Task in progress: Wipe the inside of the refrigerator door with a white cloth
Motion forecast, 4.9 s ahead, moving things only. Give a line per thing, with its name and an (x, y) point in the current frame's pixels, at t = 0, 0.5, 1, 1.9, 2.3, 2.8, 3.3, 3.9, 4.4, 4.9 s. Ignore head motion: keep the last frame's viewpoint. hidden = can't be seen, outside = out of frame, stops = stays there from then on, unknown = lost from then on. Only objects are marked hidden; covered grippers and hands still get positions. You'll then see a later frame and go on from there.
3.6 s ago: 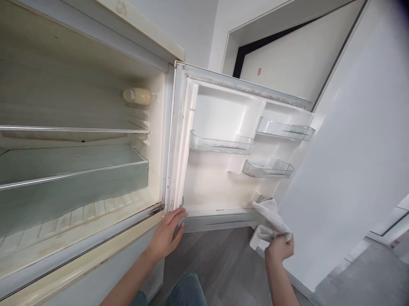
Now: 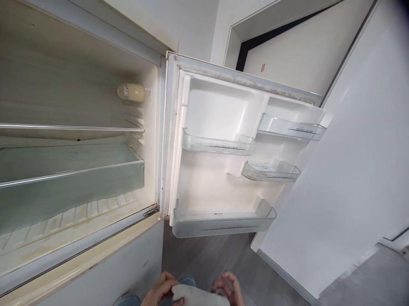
white cloth: hidden (210, 275) (156, 239) (259, 244) (207, 248) (193, 245) (260, 250) (323, 216) outside (359, 130)
refrigerator door with clear shelves: (233, 153) (231, 154) (232, 154) (233, 153) (235, 155) (236, 156) (235, 155) (232, 161) (233, 159) (236, 159)

